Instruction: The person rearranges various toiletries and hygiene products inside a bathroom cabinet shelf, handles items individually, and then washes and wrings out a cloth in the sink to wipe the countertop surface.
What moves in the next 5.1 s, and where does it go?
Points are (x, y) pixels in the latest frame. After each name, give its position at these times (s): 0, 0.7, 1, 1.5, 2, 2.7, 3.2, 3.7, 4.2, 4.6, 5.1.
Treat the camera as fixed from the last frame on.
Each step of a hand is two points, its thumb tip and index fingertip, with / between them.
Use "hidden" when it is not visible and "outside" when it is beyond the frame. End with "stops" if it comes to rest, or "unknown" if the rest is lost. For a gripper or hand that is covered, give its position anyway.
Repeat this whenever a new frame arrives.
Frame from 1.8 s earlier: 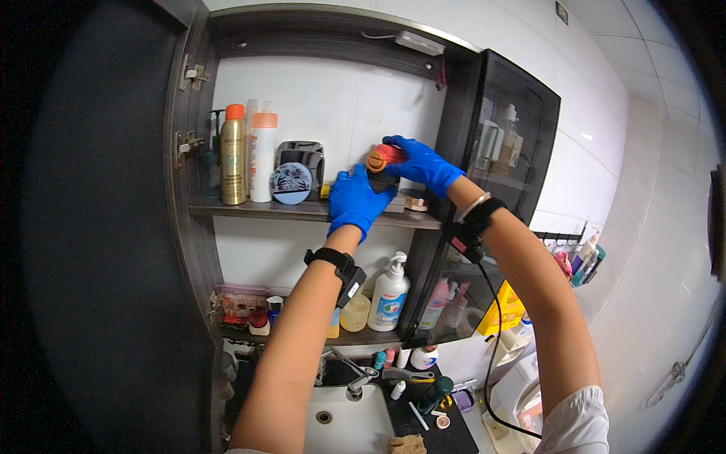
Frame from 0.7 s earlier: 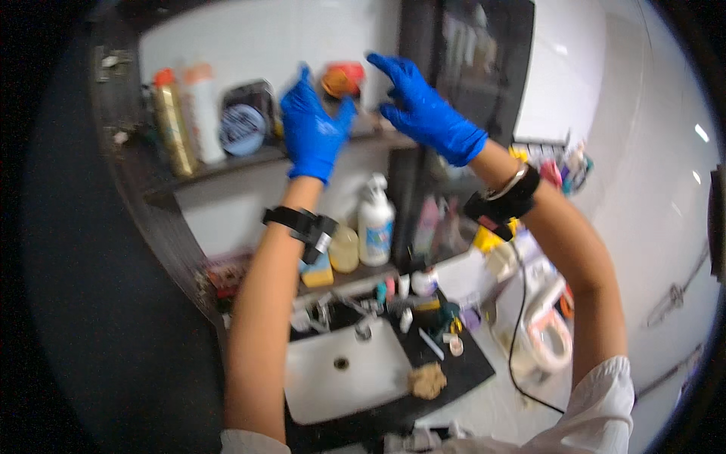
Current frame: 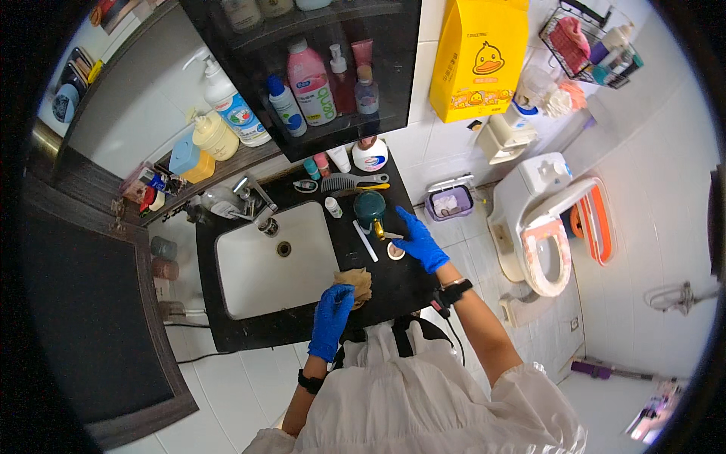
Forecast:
dark green bottle with yellow handle: (370, 211) (368, 211) (302, 240) hidden hidden hidden hidden hidden hidden hidden hidden
left hand: (350, 297)/(349, 290) (343, 295)/(326, 282) (336, 273)/(297, 240) (107, 55)/(90, 42) unknown
right hand: (393, 242)/(399, 208) (363, 243)/(364, 207) (320, 280)/(316, 224) (328, 256)/(324, 202) (362, 256)/(361, 215) (377, 258)/(378, 225) (373, 263)/(373, 233) (375, 271)/(374, 243) (373, 270)/(371, 242) (358, 272)/(353, 243) (361, 270)/(360, 240)

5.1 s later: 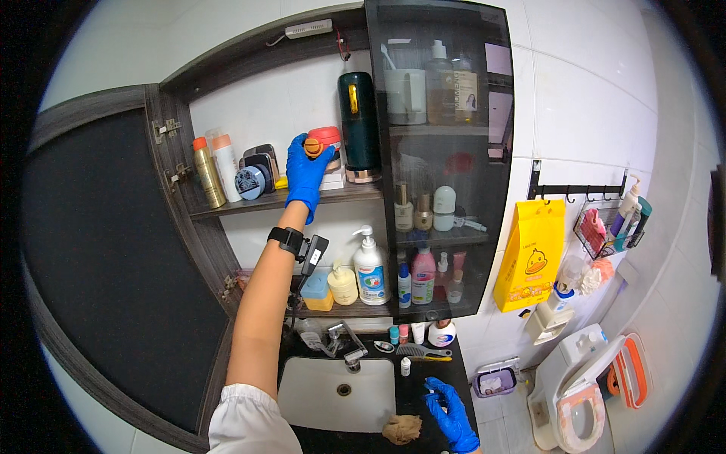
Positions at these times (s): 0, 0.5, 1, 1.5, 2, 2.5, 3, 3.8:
long flat white stick: (436, 387) (436, 387) (430, 382) (403, 322) (328, 149) (342, 139) (342, 129) hidden
left hand: (330, 149)/(306, 136) (315, 145)/(294, 136) (274, 367)/(275, 352) (283, 407)/(285, 403) (313, 380)/(314, 374) (291, 379)/(293, 373) stops
right hand: (429, 400)/(432, 381) (451, 401)/(455, 381) (434, 385)/(435, 379) (430, 386)/(428, 370) (344, 152)/(349, 116) (350, 137)/(345, 115) (354, 129)/(344, 115) (347, 130)/(341, 118)

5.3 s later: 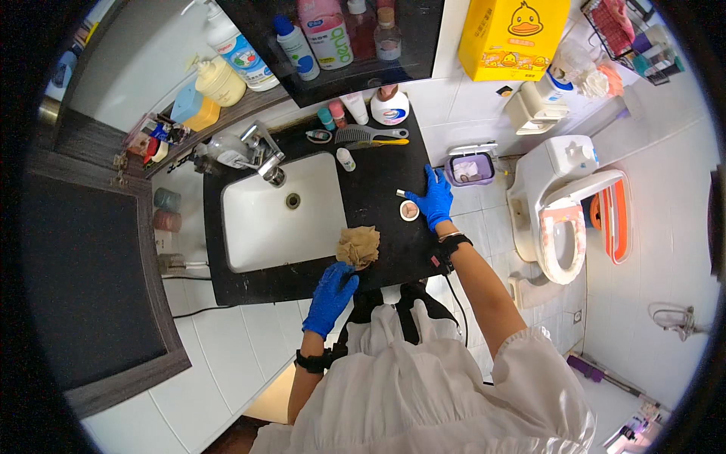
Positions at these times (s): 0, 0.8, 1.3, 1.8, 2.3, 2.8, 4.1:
small short white tube: (404, 193) (404, 133) hidden hidden outside hidden hidden
small round cosmetic jar: (410, 210) (410, 210) (410, 210) (410, 210) (410, 210) (410, 210) (370, 222)
left hand: (357, 280)/(351, 267) (342, 267)/(341, 261) (315, 267)/(317, 256) (308, 262)/(314, 254) (313, 263)/(319, 252) (315, 272)/(320, 262) (349, 258)/(340, 236)
right hand: (409, 194)/(427, 168) (418, 147)/(420, 149) unknown

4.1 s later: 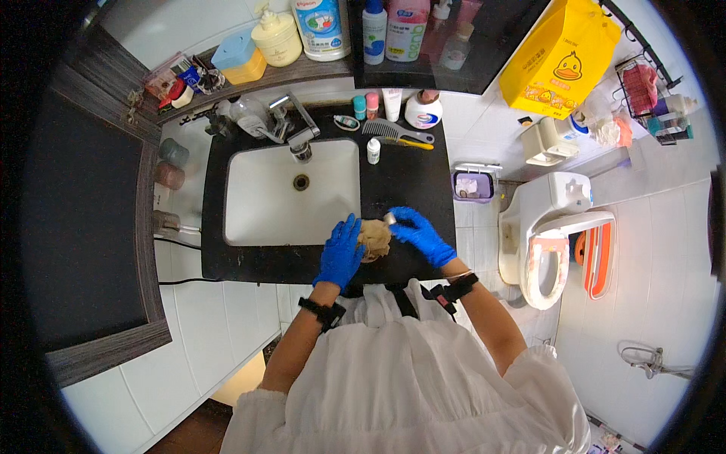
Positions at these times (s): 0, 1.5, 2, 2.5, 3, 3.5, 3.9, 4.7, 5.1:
small white spray bottle: (373, 151) (373, 151) (373, 151) (373, 151) (372, 165) (321, 204) (289, 144) hidden hidden
tan cloth: (373, 239) (389, 235) (385, 227) (371, 239) (371, 239) (364, 239) (356, 243) (407, 223) (411, 233)
left hand: (362, 249)/(358, 226) (376, 233)/(376, 223) (379, 246)/(381, 236) (372, 188)/(359, 165) (369, 154)/(370, 155) (315, 207)/(316, 191) (336, 205)/(341, 196) unknown

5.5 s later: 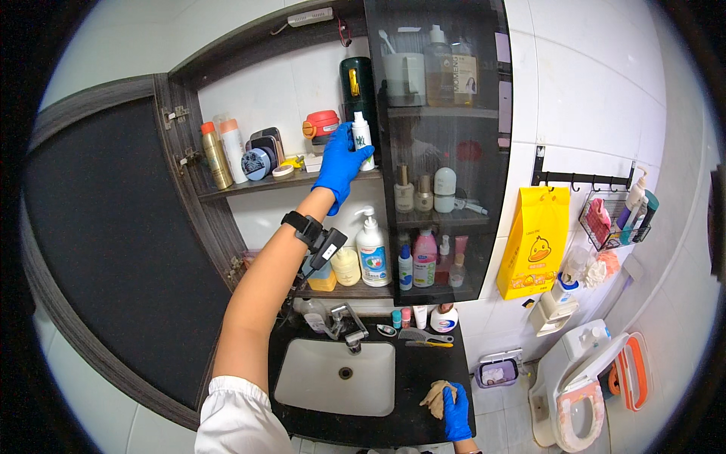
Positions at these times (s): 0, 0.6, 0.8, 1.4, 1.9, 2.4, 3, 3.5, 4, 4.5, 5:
small white spray bottle: (363, 142) (364, 140) (361, 140) (353, 140) (298, 149) (296, 149) (290, 148) hidden hidden hidden hidden
tan cloth: (437, 397) (440, 400) (440, 401) (439, 399) (430, 395) (428, 397) (428, 400) (450, 405) (407, 403) (381, 383) (365, 376)
left hand: (372, 149)/(359, 125) (373, 151)/(353, 126) (370, 152)/(351, 128) (360, 150)/(343, 131) (307, 162)/(291, 143) (303, 162)/(281, 135) (289, 157)/(266, 135) (318, 346)/(314, 337) (331, 335)/(330, 327) (337, 362)/(330, 350) (345, 372)/(347, 373)
right hand: (446, 390)/(446, 387) (450, 393)/(450, 390) (450, 394)/(449, 391) (447, 392)/(448, 390) (438, 386)/(436, 386) (434, 389)/(434, 387) (435, 391)/(435, 390) (462, 394)/(450, 395) (414, 390)/(407, 391) (393, 370)/(380, 371) (379, 369)/(375, 371)

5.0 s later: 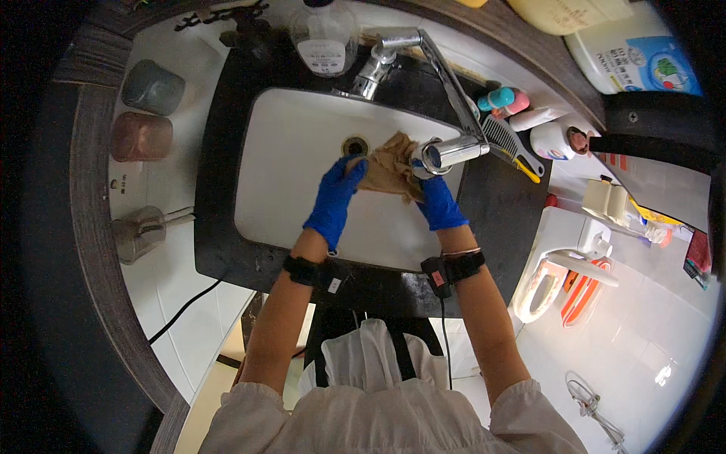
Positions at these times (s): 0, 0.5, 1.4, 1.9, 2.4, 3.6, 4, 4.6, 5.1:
tan cloth: (390, 167) (381, 148) (328, 163) (262, 209) (242, 214) (255, 226) (260, 227) (303, 219) (381, 165)
left hand: (362, 167)/(362, 160) (339, 159)/(345, 142) (311, 155)/(319, 131) (209, 213)/(223, 174) (201, 214)/(226, 187) (212, 220)/(237, 196) (216, 220)/(245, 196) (296, 226)/(280, 192) (333, 156)/(342, 137)
right hand: (419, 164)/(406, 159) (418, 144)/(409, 132) (413, 174)/(417, 153) (422, 171)/(434, 147) (414, 175)/(408, 156) (398, 204)/(383, 200) (418, 151)/(408, 142) (407, 161)/(390, 154) (443, 150)/(431, 137)

